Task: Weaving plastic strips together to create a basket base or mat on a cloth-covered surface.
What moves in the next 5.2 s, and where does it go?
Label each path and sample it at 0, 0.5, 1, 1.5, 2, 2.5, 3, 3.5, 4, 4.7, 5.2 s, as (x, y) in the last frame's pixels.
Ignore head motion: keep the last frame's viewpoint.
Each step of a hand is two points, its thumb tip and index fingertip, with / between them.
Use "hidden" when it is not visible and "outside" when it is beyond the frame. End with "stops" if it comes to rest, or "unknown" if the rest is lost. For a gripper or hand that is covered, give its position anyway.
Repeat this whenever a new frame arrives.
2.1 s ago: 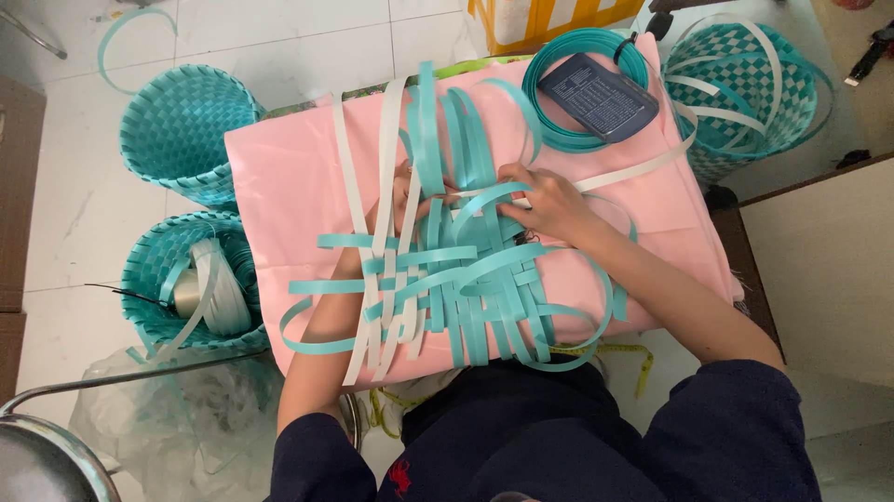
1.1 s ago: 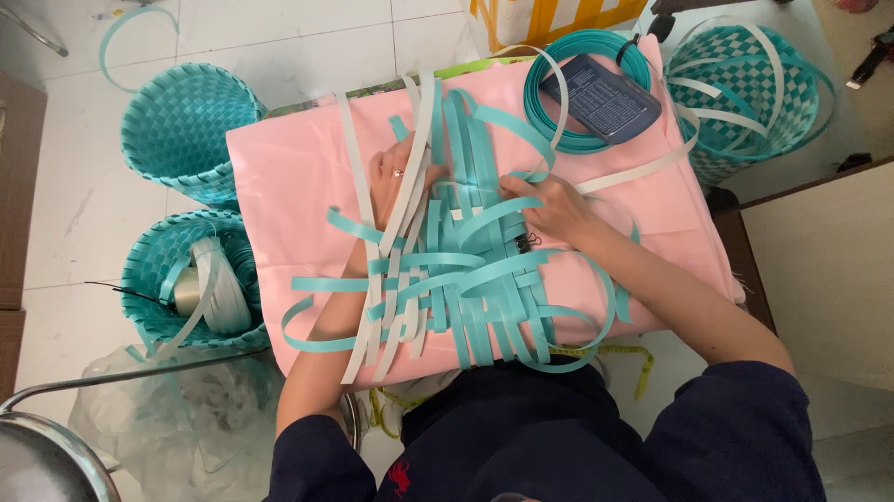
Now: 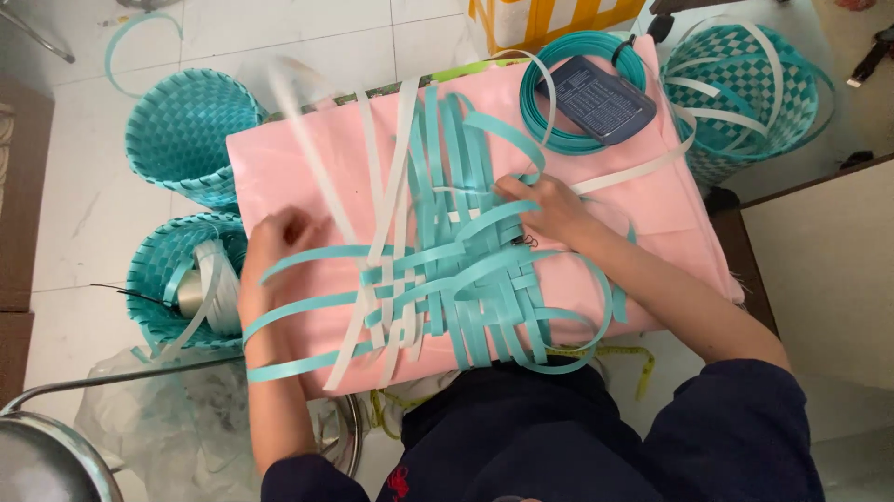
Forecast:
curled white plastic strip: (550, 112) (549, 113) (548, 113) (549, 113) (568, 116) (551, 113) (481, 126) (527, 132) (541, 126) (495, 132) (505, 131)
left hand: (326, 236)/(318, 236) (421, 173)/(427, 160) (445, 193)/(482, 166) (438, 212)/(462, 173) (465, 201)/(442, 152) (463, 195)/(442, 188) (460, 187)/(447, 186) (461, 186)/(460, 185) (436, 185)/(435, 192) (462, 186)/(447, 198) (464, 181)/(446, 181)
right hand: (513, 196)/(498, 192) (508, 191)/(514, 202) (523, 201)/(506, 194) (514, 194)/(505, 191) (504, 194)/(495, 179) (499, 194)/(490, 174) (494, 205)/(471, 180) (497, 204)/(472, 184) (499, 203)/(464, 194) (492, 198)/(479, 181) (498, 201)/(481, 191)

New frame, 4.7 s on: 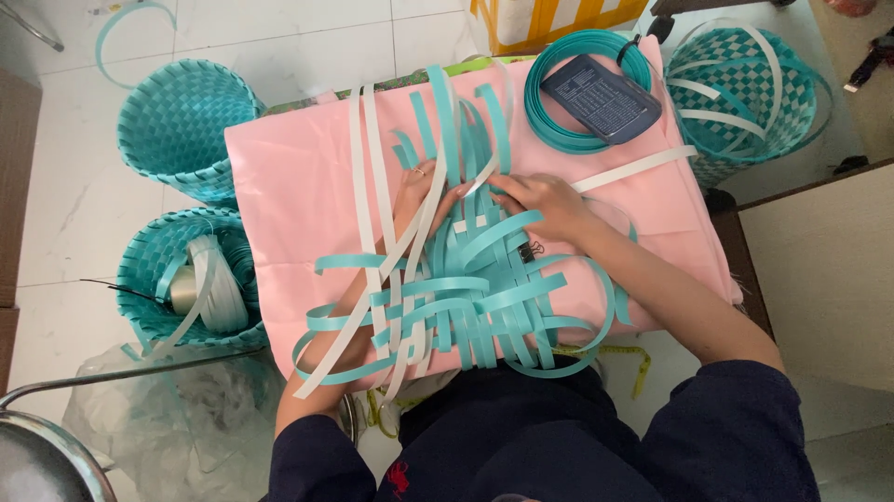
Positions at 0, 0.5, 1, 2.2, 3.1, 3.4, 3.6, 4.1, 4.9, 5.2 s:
curled white plastic strip: (503, 128) (512, 128) (509, 128) (506, 126) (530, 114) (513, 125) (508, 138) (516, 138) (535, 122) (543, 116)
left hand: (469, 183)/(453, 195) (469, 178)/(450, 178) (468, 175)/(459, 178) (458, 176)/(447, 197) (457, 174)/(452, 193) (471, 174)/(471, 159) (488, 194)/(460, 159) (479, 191)/(460, 177) (506, 188)/(471, 182) (485, 186)/(458, 182)
right hand: (498, 195)/(485, 178) (505, 198)/(487, 188) (505, 194)/(485, 180) (502, 195)/(492, 163) (504, 197)/(483, 173) (500, 199)/(483, 174) (500, 197)/(484, 177) (500, 192)/(502, 146) (496, 195)/(505, 186) (502, 197)/(508, 189)

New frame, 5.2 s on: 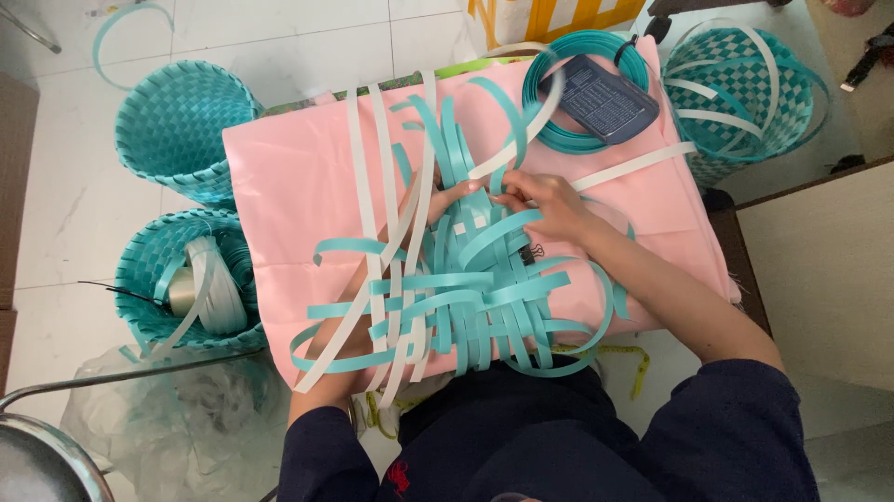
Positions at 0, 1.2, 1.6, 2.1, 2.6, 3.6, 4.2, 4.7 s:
curled white plastic strip: (542, 117) (512, 120) (525, 123) (516, 115) (515, 119) (553, 146) (564, 149) (562, 150)
left hand: (484, 188)/(457, 183) (490, 177)/(473, 151) (487, 188)/(486, 168) (493, 182)/(476, 149) (490, 183)/(478, 157) (471, 178)/(456, 177) (507, 206)/(453, 151) (489, 193)/(459, 199)
right hand: (501, 198)/(507, 190) (513, 177)/(511, 153) (508, 180)/(505, 180) (516, 181)/(522, 135) (509, 171)/(509, 150) (510, 173)/(547, 187) (507, 181)/(540, 194) (516, 199)/(536, 201)

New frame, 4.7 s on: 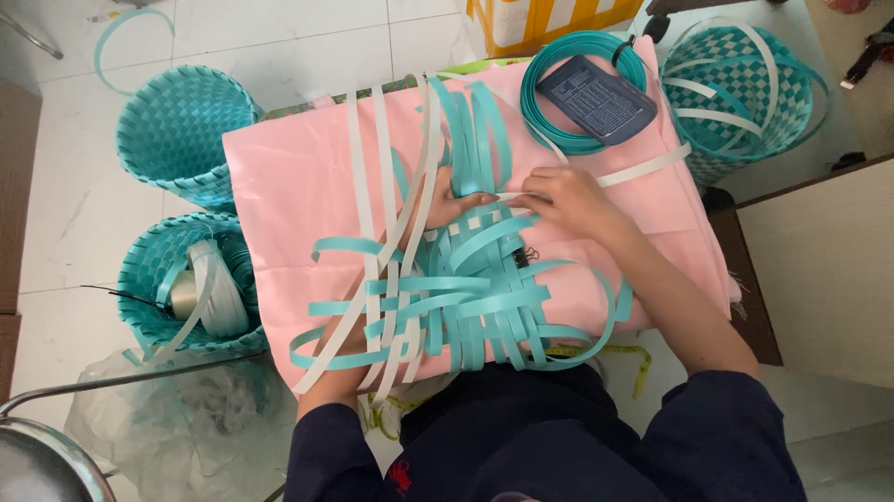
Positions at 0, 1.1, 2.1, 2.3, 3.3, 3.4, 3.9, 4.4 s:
long white plastic strip: (615, 179) (624, 198) (588, 172) stops
left hand: (486, 194)/(457, 200) (474, 196)/(461, 199) (481, 195)/(480, 194) (478, 197)/(479, 196) (478, 192)/(465, 200) (479, 193)/(468, 201) stops
right hand: (513, 199)/(533, 202) (533, 216)/(543, 209) (520, 200)/(517, 177) (515, 199)/(511, 176) (387, 429)/(398, 460) (384, 433)/(396, 466) (514, 341)/(502, 335) (345, 367)/(344, 330)

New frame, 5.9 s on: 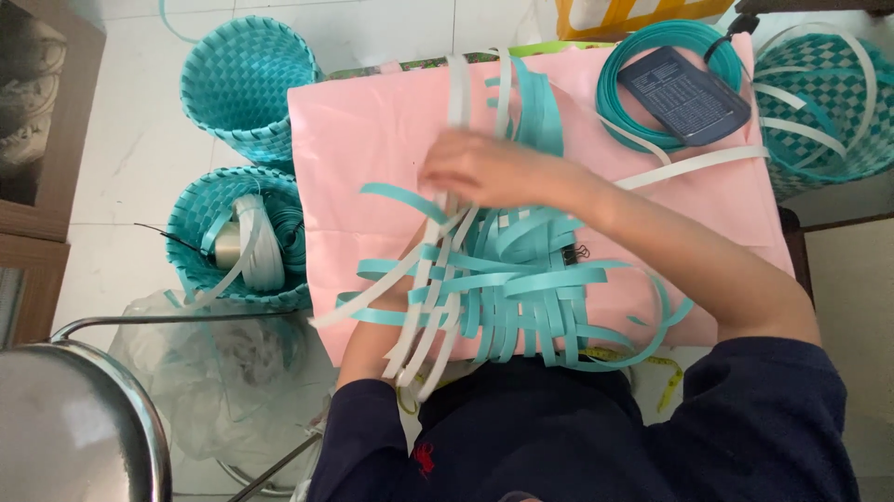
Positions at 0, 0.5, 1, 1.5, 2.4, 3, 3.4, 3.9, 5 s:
long white plastic strip: (675, 169) (675, 169) (675, 169) (675, 169) (675, 169) (675, 169) (696, 199) (690, 205) (687, 209)
left hand: (547, 185)/(547, 156) (554, 185)/(546, 151) (552, 187)/(530, 189) (550, 185)/(531, 190) (550, 186)/(526, 185) (540, 185)/(542, 176) (540, 184)/(537, 184) (536, 186)/(523, 188) (536, 170)/(540, 158)
right hand: (427, 187)/(421, 187) (480, 137)/(459, 131) (432, 355)/(410, 342) (391, 368)/(377, 354) (407, 397)/(385, 401) (573, 276)/(554, 262) (598, 209)/(607, 205) (569, 201)/(574, 210) (572, 222)/(567, 207)

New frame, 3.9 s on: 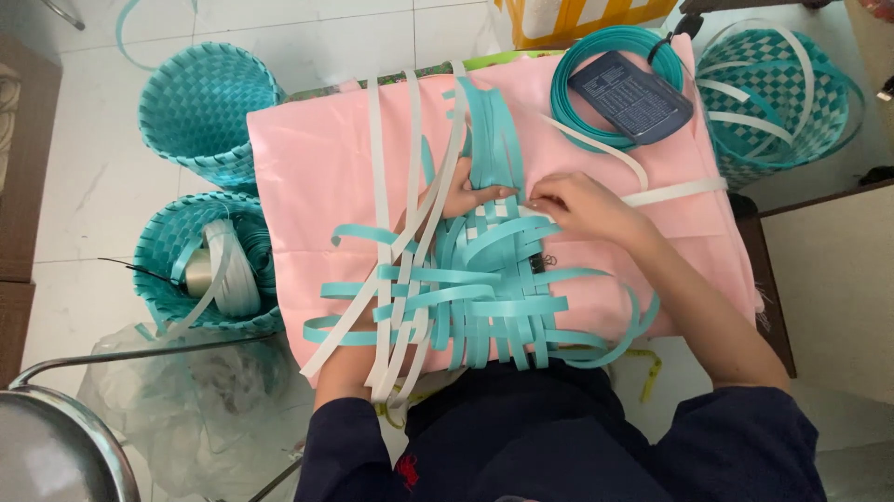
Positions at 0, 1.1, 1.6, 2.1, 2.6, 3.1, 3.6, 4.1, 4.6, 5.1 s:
long white plastic strip: (640, 198) (641, 201) (644, 199) (646, 201) (646, 202) (648, 202) (651, 202) (651, 208) stops
left hand: (495, 190)/(484, 193) (490, 175)/(494, 163) (425, 230)/(446, 203) (446, 224)/(450, 197) (450, 206)/(447, 197) (495, 206)/(480, 189) (535, 170)/(513, 153) (528, 171)/(510, 153) (525, 168)/(509, 145) (524, 170)/(505, 146)
right hand: (527, 202)/(533, 210) (535, 222)/(529, 208) (526, 215)/(530, 208) (529, 213)/(542, 210) (532, 214)/(534, 201) (537, 213)/(535, 201) (538, 206)/(545, 210) (552, 205)/(532, 190) (533, 213)/(536, 209) (542, 215)/(544, 219)

